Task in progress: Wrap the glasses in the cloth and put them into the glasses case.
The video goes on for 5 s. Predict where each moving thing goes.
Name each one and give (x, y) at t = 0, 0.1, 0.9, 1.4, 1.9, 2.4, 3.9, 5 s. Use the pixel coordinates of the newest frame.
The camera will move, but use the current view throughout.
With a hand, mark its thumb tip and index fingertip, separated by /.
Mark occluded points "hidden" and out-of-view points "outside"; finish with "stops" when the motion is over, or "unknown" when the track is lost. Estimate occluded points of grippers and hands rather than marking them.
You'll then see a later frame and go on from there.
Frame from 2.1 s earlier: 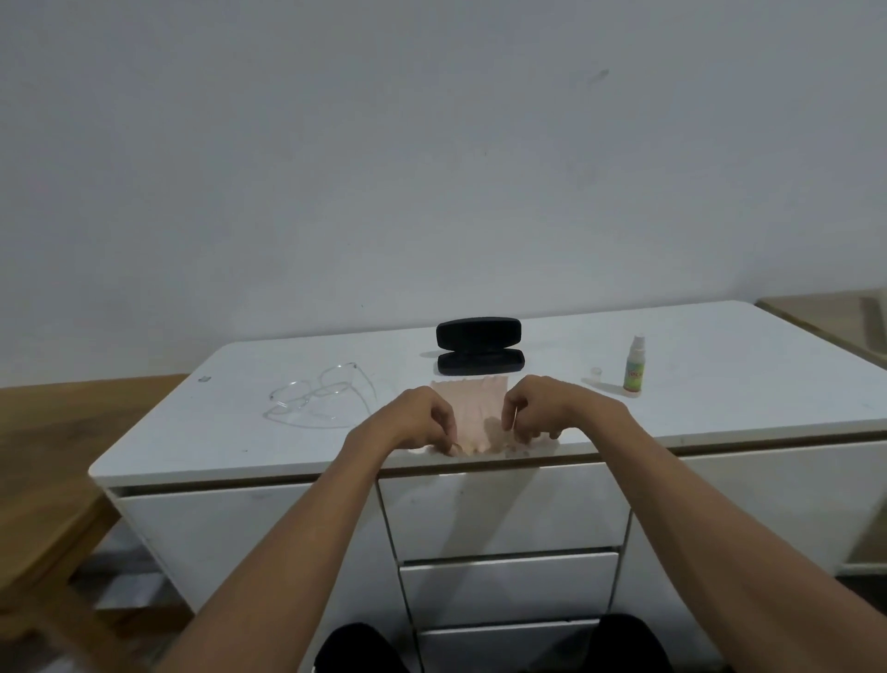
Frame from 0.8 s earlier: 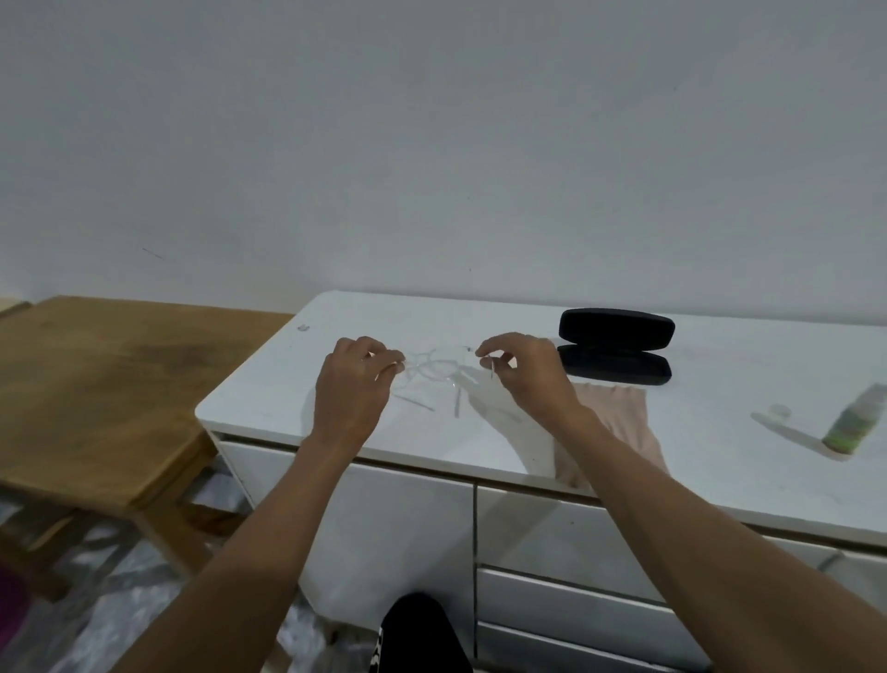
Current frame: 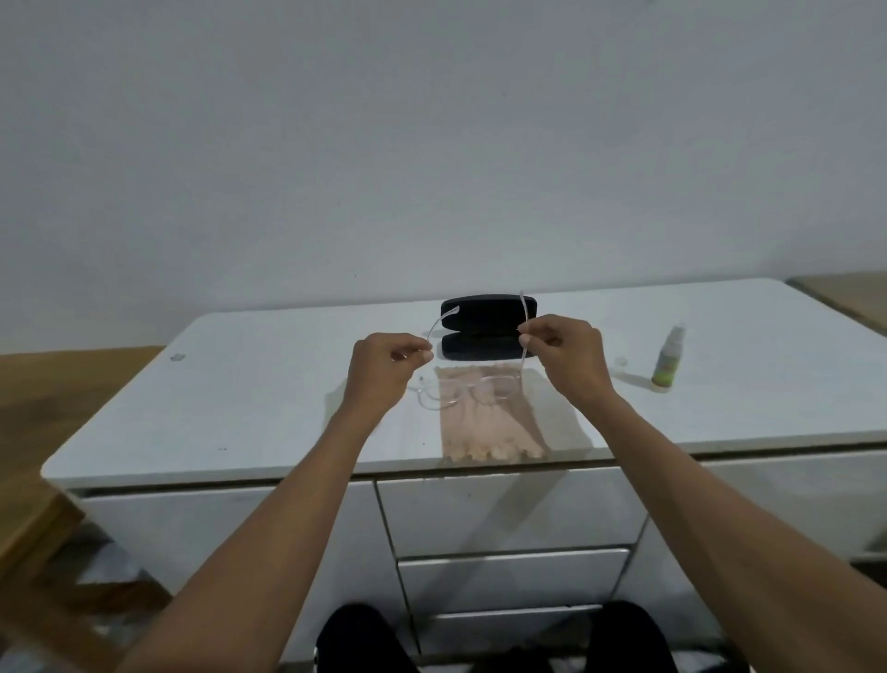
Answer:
left hand: (430, 356)/(430, 351) (433, 358)/(434, 352) (444, 352)/(440, 355) (441, 367)/(439, 360) (446, 372)/(442, 368) (410, 379)/(435, 381) (437, 400)/(443, 395) (441, 377)/(437, 361)
right hand: (525, 338)/(521, 332) (530, 342)/(526, 337) (565, 372)/(534, 352) (510, 366)/(514, 364) (523, 362)/(522, 365) (545, 377)/(521, 384) (531, 390)/(520, 395) (521, 362)/(539, 354)

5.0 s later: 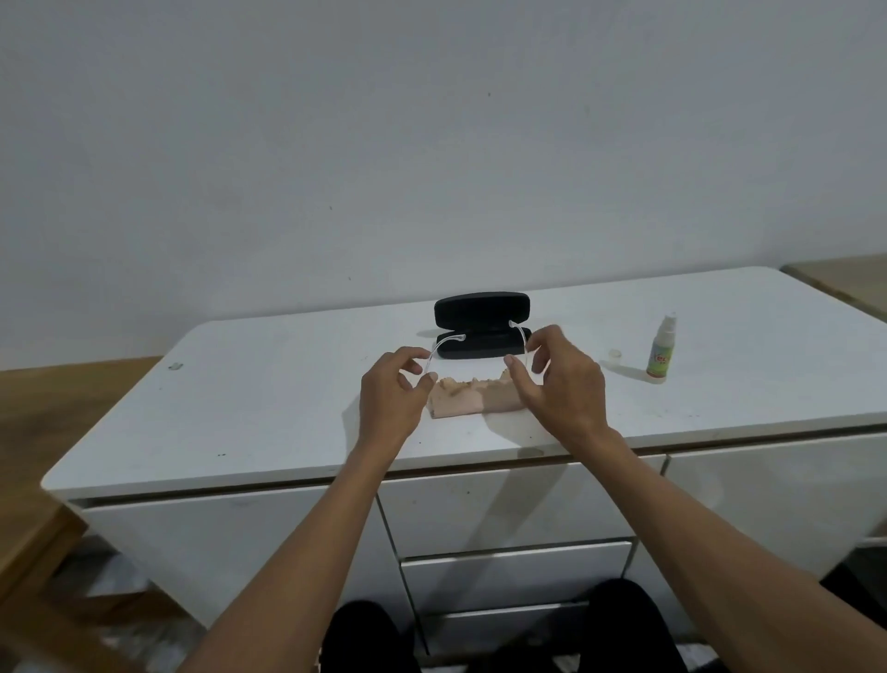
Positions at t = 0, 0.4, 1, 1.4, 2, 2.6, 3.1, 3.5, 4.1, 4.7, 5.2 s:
clear-framed glasses: (475, 389) (477, 384) (465, 392) (474, 390) (476, 391) (478, 388) (477, 371) (485, 329) stops
pink cleaning cloth: (475, 398) (475, 398) (475, 398) (474, 399) (477, 401) (477, 397) (477, 377) (484, 333) stops
left hand: (435, 375)/(430, 360) (435, 377)/(450, 361) (419, 366)/(423, 364) (459, 421)/(448, 375) (452, 414)/(450, 376) (446, 414)/(453, 388) (448, 390)/(453, 361) (455, 348)/(464, 318) (455, 329)/(461, 325) (453, 333)/(458, 326) (462, 311)/(447, 293)
right hand: (513, 358)/(531, 349) (520, 351)/(519, 339) (489, 374)/(481, 371) (489, 408)/(496, 372) (501, 410)/(495, 366) (498, 407)/(494, 362) (502, 393)/(495, 355) (508, 349)/(500, 319) (504, 323)/(496, 324) (514, 326)/(503, 328) (509, 311)/(519, 293)

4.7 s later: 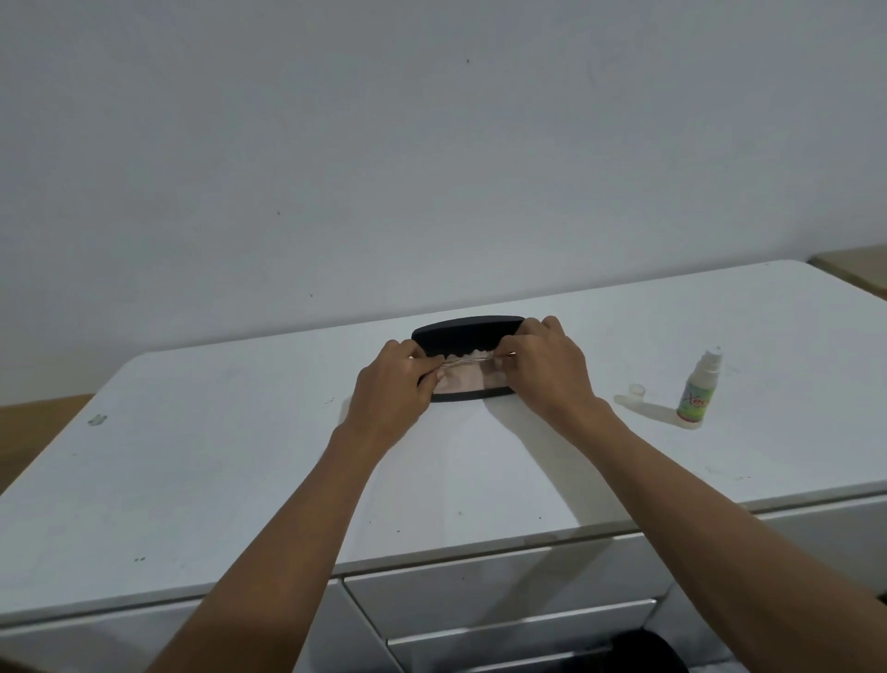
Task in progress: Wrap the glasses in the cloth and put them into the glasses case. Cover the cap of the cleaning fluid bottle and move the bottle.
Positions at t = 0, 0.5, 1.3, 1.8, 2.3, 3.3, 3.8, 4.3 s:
black glasses case: (468, 355) (472, 355) (474, 363) (476, 366) (476, 374) (446, 308) stops
left hand: (436, 367)/(442, 357) (446, 345)/(427, 318) (453, 406)/(436, 334) (450, 404)/(438, 342) (448, 406)/(441, 365) (423, 329)/(412, 302) (472, 321)/(450, 286) (639, 401)/(629, 355)
right hand: (510, 355)/(497, 357) (505, 343)/(515, 315) (512, 393)/(516, 330) (516, 393)/(520, 338) (514, 389)/(518, 357) (477, 320)/(480, 301) (510, 286)/(512, 265) (689, 314)/(723, 281)

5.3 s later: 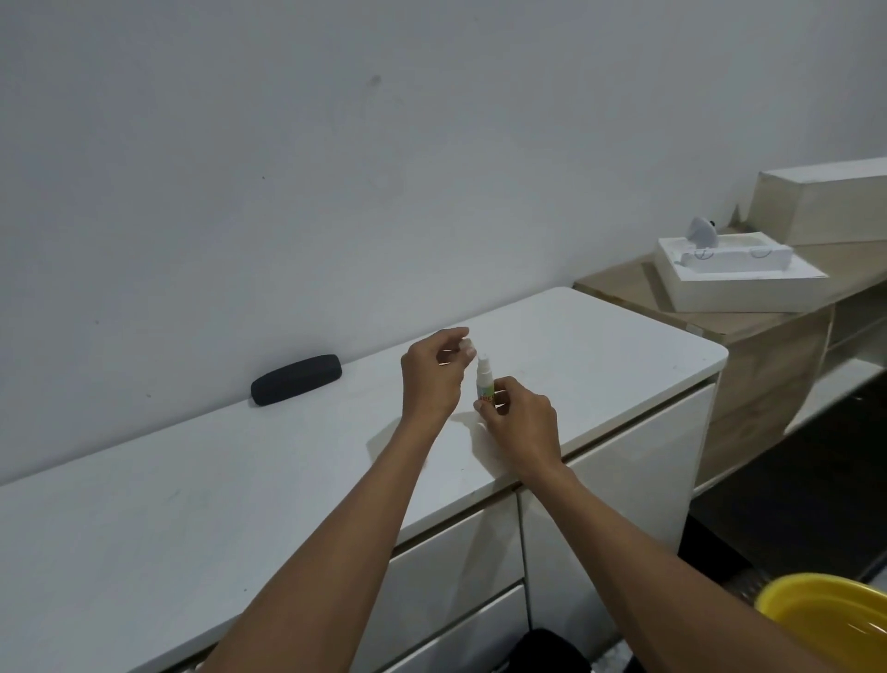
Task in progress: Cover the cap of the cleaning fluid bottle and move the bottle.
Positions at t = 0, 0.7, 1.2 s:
small spray bottle with green label: (485, 384) (484, 387) (451, 362)
left hand: (467, 349)/(465, 335) (480, 373)/(481, 352) (405, 401)/(380, 381)
right hand: (479, 398)/(489, 391) (480, 399)/(487, 394) (451, 382)/(456, 382)

